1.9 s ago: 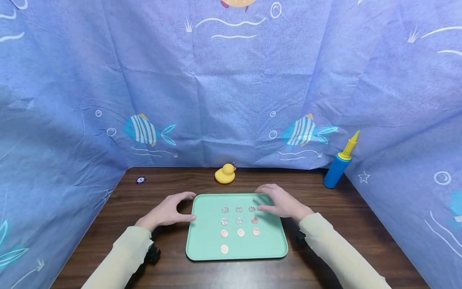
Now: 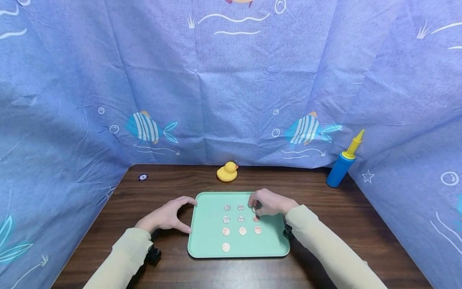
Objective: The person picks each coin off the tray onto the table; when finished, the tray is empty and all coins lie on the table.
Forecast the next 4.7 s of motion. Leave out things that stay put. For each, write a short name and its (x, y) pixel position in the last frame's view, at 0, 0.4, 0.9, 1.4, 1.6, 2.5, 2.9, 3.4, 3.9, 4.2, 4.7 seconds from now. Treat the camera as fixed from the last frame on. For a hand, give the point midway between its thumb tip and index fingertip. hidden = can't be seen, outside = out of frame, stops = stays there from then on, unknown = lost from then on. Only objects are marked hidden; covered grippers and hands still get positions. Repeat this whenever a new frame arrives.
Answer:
silver coin: (254, 209) (257, 206) (279, 198) (287, 202) stops
right hand: (254, 211) (258, 208) (279, 199) (286, 203) (286, 204) (285, 205) (273, 198) (250, 206) (239, 210) stops

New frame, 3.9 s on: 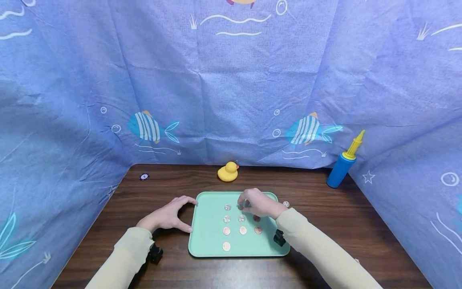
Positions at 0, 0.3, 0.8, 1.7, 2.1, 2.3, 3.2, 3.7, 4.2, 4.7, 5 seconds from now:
silver coin: (241, 207) (241, 207) (241, 207) (241, 208) (243, 208) (246, 206) (279, 196) (292, 201) stops
right hand: (240, 210) (237, 209) (238, 209) (239, 210) (241, 211) (245, 209) (278, 197) (293, 203) (297, 206) stops

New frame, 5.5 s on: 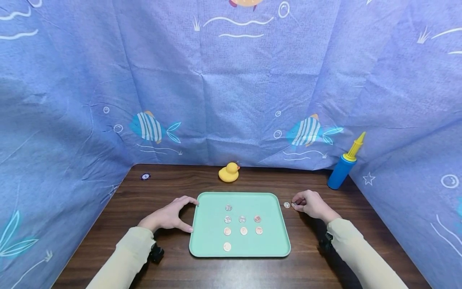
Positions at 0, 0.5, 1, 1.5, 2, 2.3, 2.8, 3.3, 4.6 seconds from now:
silver coin: (228, 208) (228, 208) (228, 208) (228, 208) (228, 208) (229, 207) (228, 208) (229, 208) (269, 193)
right hand: (295, 208) (294, 207) (274, 199) (243, 205) (227, 210) (225, 212) (226, 212) (227, 211) (267, 194)

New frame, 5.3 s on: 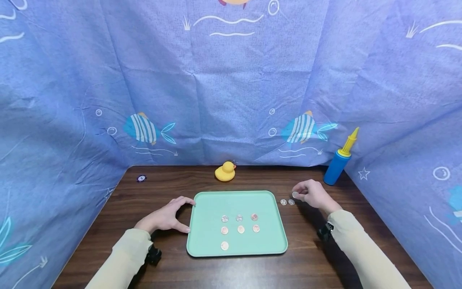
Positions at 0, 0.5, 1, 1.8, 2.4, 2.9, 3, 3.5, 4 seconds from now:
right hand: (295, 195) (302, 204) (302, 205) (300, 204) (297, 201) (279, 199) (277, 200) (262, 211) (253, 219)

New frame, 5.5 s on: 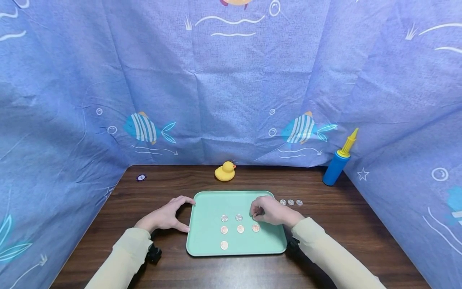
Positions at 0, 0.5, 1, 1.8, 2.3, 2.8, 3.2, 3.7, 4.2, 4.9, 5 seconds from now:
copper coin: (255, 216) (257, 215) (264, 210) (284, 207) (288, 213) (288, 213) (287, 213) (286, 213) (286, 212) stops
right hand: (254, 220) (256, 217) (263, 212) (283, 209) (288, 216) (287, 216) (286, 216) (287, 216) (286, 214) stops

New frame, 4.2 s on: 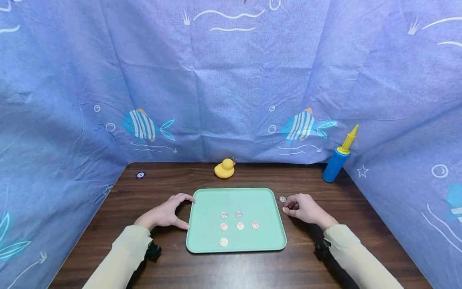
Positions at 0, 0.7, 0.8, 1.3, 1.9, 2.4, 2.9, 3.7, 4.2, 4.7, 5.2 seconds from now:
silver coin: (238, 214) (238, 214) (238, 214) (238, 214) (238, 214) (238, 214) (238, 215) (238, 214) (238, 213) (252, 205) (271, 203)
right hand: (286, 212) (285, 209) (285, 209) (271, 205) (244, 212) (235, 218) (234, 217) (236, 216) (239, 216) (252, 208) (271, 206)

